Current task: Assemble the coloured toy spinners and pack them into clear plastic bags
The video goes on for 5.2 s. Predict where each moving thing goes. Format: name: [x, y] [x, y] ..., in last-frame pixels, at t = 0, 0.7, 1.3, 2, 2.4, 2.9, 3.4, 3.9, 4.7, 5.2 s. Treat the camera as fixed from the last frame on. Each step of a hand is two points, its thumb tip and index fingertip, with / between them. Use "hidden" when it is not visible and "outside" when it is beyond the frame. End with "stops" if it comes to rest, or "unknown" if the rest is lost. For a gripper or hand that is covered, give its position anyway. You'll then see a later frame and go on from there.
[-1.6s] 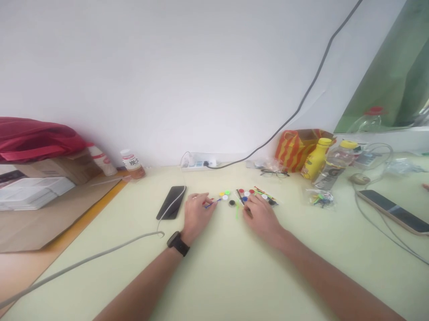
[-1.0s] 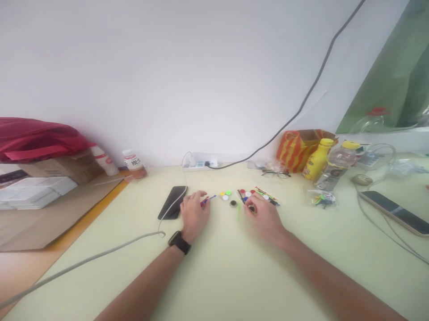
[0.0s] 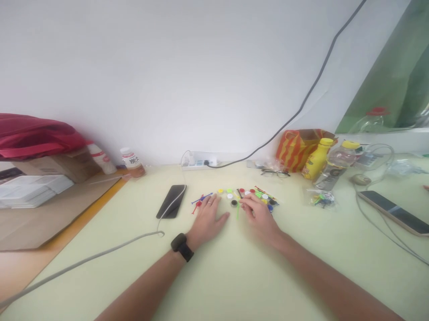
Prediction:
yellow spinner disc: [221, 191] [221, 191] [222, 207] [229, 212] [230, 209] [230, 209] [230, 208] [230, 207] [230, 210] [234, 212]
yellow spinner arrow: hidden hidden [233, 204] [231, 206] [227, 212] [227, 209] [227, 209] [227, 208] [228, 210] [233, 213]
left hand: [228, 214]/[224, 199] [228, 213]/[223, 198] [227, 213]/[223, 197] [236, 217]/[233, 209] [236, 215]/[234, 206] [235, 213]/[236, 207] [234, 211]/[235, 206] [235, 212]/[234, 205] [234, 213]/[234, 208] [234, 214]/[237, 211]
right hand: [247, 206]/[237, 205] [234, 212]/[227, 198] [243, 207]/[237, 211] [247, 208]/[243, 211] [238, 210]/[235, 211] [238, 209]/[236, 208] [240, 210]/[236, 214] [237, 209]/[235, 209] [238, 209]/[237, 209] [239, 206]/[237, 205]

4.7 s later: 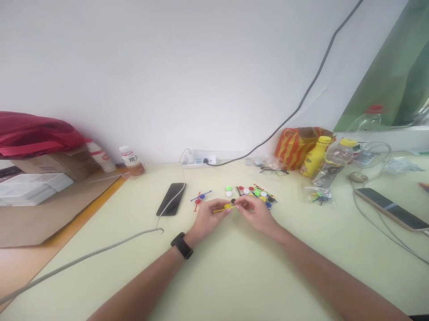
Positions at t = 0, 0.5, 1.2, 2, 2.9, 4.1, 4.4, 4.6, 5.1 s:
yellow spinner disc: [228, 207] [232, 209] [229, 204] [231, 207] [224, 198] [219, 195] stops
yellow spinner arrow: [226, 208] [232, 210] [231, 207] [232, 210] [224, 198] [219, 196] stops
left hand: [233, 211]/[232, 205] [233, 211]/[236, 208] [228, 206]/[228, 202] [230, 209]/[230, 205] [220, 198]/[223, 197] [217, 193]/[219, 194] stops
right hand: [237, 206]/[235, 206] [237, 204]/[236, 203] [241, 200]/[235, 196] [235, 206]/[234, 197] [240, 202]/[243, 206] [242, 206]/[238, 191] [241, 207]/[238, 194] [241, 208]/[238, 198] [238, 212]/[236, 202]

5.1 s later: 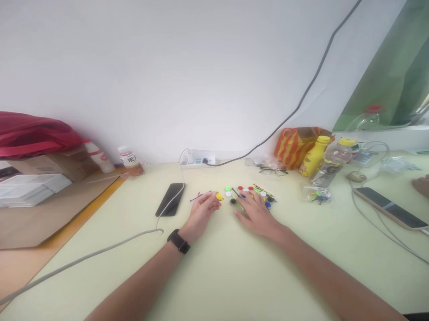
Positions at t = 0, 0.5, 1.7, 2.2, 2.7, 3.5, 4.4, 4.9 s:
yellow spinner disc: [219, 196] [219, 196] [219, 196] [219, 196] [218, 198] hidden [208, 199] [208, 199]
yellow spinner arrow: [220, 197] [220, 197] [218, 199] [219, 196] [219, 201] hidden [205, 200] [205, 200]
black spinner disc: [233, 202] [233, 202] [233, 202] [233, 202] [233, 202] [233, 202] [226, 210] [221, 205]
black spinner arrow: [238, 195] [238, 195] [237, 199] [237, 200] [240, 204] [238, 205] [232, 214] [228, 202]
left hand: [217, 194]/[220, 195] [217, 194]/[219, 195] [217, 194]/[219, 194] [218, 195]/[219, 194] [217, 193]/[218, 195] [220, 207]/[224, 208] [228, 215]/[230, 207] [231, 211]/[226, 206]
right hand: [238, 212]/[236, 202] [238, 210]/[235, 199] [237, 209]/[235, 198] [242, 205]/[240, 207] [244, 205]/[245, 210] [243, 209]/[243, 212] [237, 219]/[239, 222] [240, 200]/[236, 202]

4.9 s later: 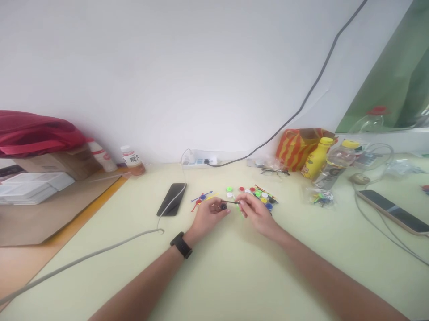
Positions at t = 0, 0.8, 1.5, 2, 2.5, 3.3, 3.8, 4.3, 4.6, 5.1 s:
black spinner disc: [223, 206] [231, 209] [231, 209] [230, 209] [233, 209] [230, 204] stops
black spinner arrow: [231, 202] [228, 212] [229, 211] [228, 211] [231, 213] [232, 207] stops
left hand: [232, 212]/[228, 207] [234, 213]/[236, 206] [232, 213]/[235, 206] [234, 214]/[235, 209] [234, 212]/[236, 211] [229, 206]/[229, 203] stops
right hand: [242, 201]/[237, 202] [238, 209]/[234, 209] [237, 206]/[237, 204] [236, 207]/[235, 201] [236, 205]/[236, 201] [244, 198]/[254, 220] [235, 210]/[236, 203] [253, 192]/[260, 215] [234, 210]/[235, 203] [247, 195]/[241, 191]

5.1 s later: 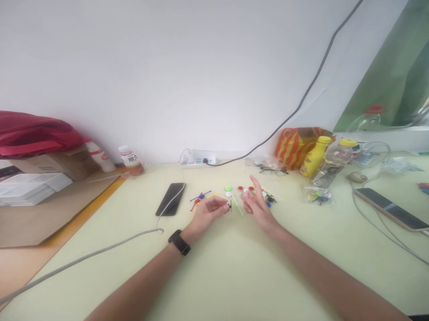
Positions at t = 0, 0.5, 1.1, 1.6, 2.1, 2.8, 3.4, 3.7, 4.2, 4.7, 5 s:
black spinner disc: [229, 205] [230, 206] [227, 202] [227, 202] [227, 202] [229, 205] [228, 202] [225, 199] [223, 198] stops
black spinner arrow: [231, 205] [231, 206] [229, 203] [228, 203] [229, 202] [231, 205] [229, 202] [225, 199] [224, 198] stops
left hand: [229, 209]/[228, 205] [229, 208]/[229, 205] [225, 203]/[227, 200] [226, 203]/[226, 199] [227, 205]/[226, 200] [229, 207]/[228, 203] [226, 203]/[226, 200] [222, 199]/[223, 197] [221, 198]/[222, 196] [220, 198]/[221, 195] [219, 196]/[219, 194]
right hand: [245, 194]/[239, 190] [233, 208]/[237, 201] [237, 200]/[241, 186] [238, 199]/[234, 197] [239, 198]/[245, 210] [236, 205]/[244, 182] [238, 204]/[241, 208] [241, 207]/[238, 209] [242, 206]/[243, 213] [246, 201]/[245, 206] [249, 200]/[243, 199]

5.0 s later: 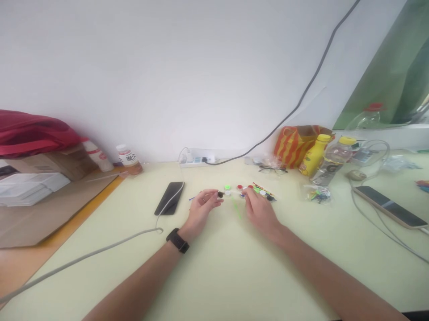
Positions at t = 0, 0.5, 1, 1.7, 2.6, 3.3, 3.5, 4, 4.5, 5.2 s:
black spinner disc: [221, 194] [219, 194] [219, 194] [218, 195] [214, 203] [208, 197] stops
black spinner arrow: [221, 194] [220, 195] [220, 194] [219, 194] [216, 202] [209, 196] stops
white spinner disc: [228, 193] [228, 193] [228, 193] [228, 193] [228, 193] [226, 198] [227, 207] stops
white spinner arrow: [239, 192] [239, 192] [239, 193] [237, 197] [238, 197] [237, 200] [236, 204] [225, 212] stops
left hand: [218, 195]/[218, 193] [217, 195]/[217, 192] [217, 194]/[217, 193] [211, 191]/[217, 193] [216, 203]/[221, 201] [224, 210]/[224, 199] [227, 212]/[229, 208] [233, 214]/[233, 211] [231, 211]/[232, 208] [230, 211]/[229, 210]
right hand: [249, 199]/[242, 197] [248, 198]/[242, 196] [247, 198]/[242, 196] [248, 199]/[241, 199] [246, 199]/[240, 200] [245, 204]/[240, 204] [246, 204]/[241, 206] [237, 213]/[231, 210] stops

